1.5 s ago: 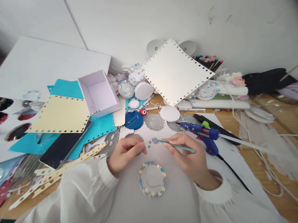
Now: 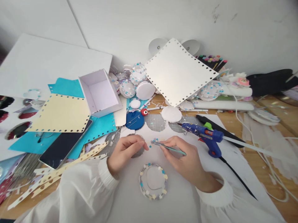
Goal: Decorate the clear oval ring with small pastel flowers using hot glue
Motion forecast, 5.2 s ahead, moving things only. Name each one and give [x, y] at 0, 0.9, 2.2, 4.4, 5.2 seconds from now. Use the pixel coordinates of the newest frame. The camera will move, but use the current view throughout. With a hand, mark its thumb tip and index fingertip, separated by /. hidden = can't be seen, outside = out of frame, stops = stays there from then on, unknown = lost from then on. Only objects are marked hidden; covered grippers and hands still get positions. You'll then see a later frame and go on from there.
teal tweezers: [172, 149] [176, 146] [181, 143] [133, 166] [131, 175]
blue hot glue gun: [206, 136] [206, 136] [206, 136] hidden [190, 144]
small pastel flower: hidden [151, 144] [157, 142] [143, 138] [148, 148]
left hand: [143, 141]/[147, 151] [150, 146]/[149, 147] [151, 148]/[149, 151] [145, 142]/[138, 158] [150, 151]/[139, 169]
right hand: [164, 148]/[165, 150] [168, 146]/[174, 148] [174, 142]/[180, 146] unknown

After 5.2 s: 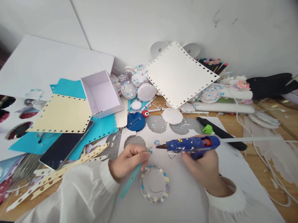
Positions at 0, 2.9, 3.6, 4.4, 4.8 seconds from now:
teal tweezers: [133, 177] [143, 177] [186, 150] [180, 153] [178, 151]
blue hot glue gun: [192, 146] [215, 146] stops
small pastel flower: [150, 149] hidden [164, 162] [160, 166] hidden
left hand: [152, 153]/[141, 170] [146, 141]/[140, 152] [150, 160]/[146, 170] [153, 167]/[146, 176] [153, 171]/[146, 176]
right hand: [184, 148]/[189, 142] [142, 159]/[140, 159] [179, 151]/[180, 152] [174, 154]/[175, 157] [173, 154]/[174, 156]

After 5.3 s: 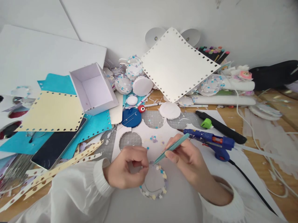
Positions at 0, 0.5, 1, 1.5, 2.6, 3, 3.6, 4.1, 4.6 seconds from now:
teal tweezers: [172, 147] [171, 148] [171, 148] [170, 148] [179, 146] [183, 147] [175, 152] [178, 151] [182, 155]
left hand: [147, 171]/[141, 176] [146, 173]/[141, 178] [146, 172]/[142, 178] [146, 173]/[141, 178] [149, 158]/[132, 170] [149, 154]/[144, 168] [139, 139]/[145, 153] [140, 140]/[144, 154] [150, 150]/[151, 150]
right hand: [167, 150]/[169, 152] [167, 150]/[169, 153] [167, 150]/[170, 153] [165, 150]/[168, 153] [171, 144]/[170, 148] [173, 146]/[177, 149] [168, 151]/[168, 156] [170, 150]/[171, 154] [172, 155]/[176, 158]

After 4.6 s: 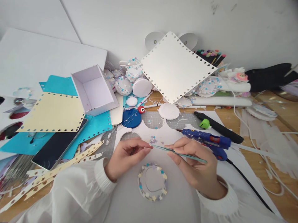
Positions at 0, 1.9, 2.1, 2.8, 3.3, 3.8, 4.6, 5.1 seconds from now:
teal tweezers: [181, 154] [137, 162] [130, 165] [133, 173] stops
blue hot glue gun: [210, 141] [210, 141] [210, 141] [240, 144] [193, 147] [188, 147] stops
small white flower: [152, 147] [137, 133] [140, 136] [148, 145] [148, 148] stops
left hand: [150, 149]/[151, 150] [141, 140]/[138, 155] [141, 144]/[135, 159] [147, 154]/[137, 168] [146, 157]/[136, 171] [146, 158]/[136, 171] [146, 158]/[133, 169] [146, 158]/[136, 171]
right hand: [172, 154]/[175, 156] [202, 183]/[198, 192] [242, 176]/[253, 182] [211, 150]/[228, 161] [186, 150]/[188, 150] [184, 150]/[186, 150] [184, 150]/[185, 152] [185, 146]/[188, 146]

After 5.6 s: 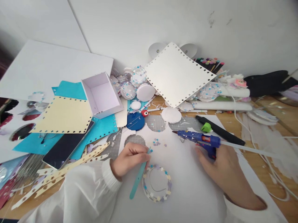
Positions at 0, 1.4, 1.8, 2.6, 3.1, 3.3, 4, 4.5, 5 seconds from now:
teal tweezers: [140, 174] [192, 150] [185, 152] [181, 153] [180, 152] [180, 152] [181, 150] [178, 150] [178, 152]
small white flower: [151, 147] [161, 157] [161, 165] [158, 165] hidden hidden hidden hidden hidden
left hand: [151, 156]/[147, 171] [148, 146]/[148, 165] [157, 178]/[149, 182] [160, 171]/[150, 180] [161, 172]/[149, 180] stops

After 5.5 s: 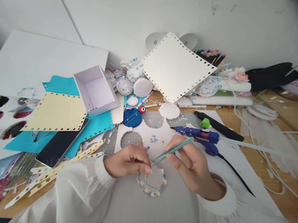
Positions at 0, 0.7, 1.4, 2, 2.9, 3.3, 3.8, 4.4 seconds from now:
right hand: [170, 153]/[168, 154] [173, 148]/[171, 148] [171, 150]/[170, 151] [168, 148]/[168, 149] [169, 149]/[168, 151] [169, 150]/[168, 151] [167, 150]/[166, 151] [168, 147]/[167, 147]

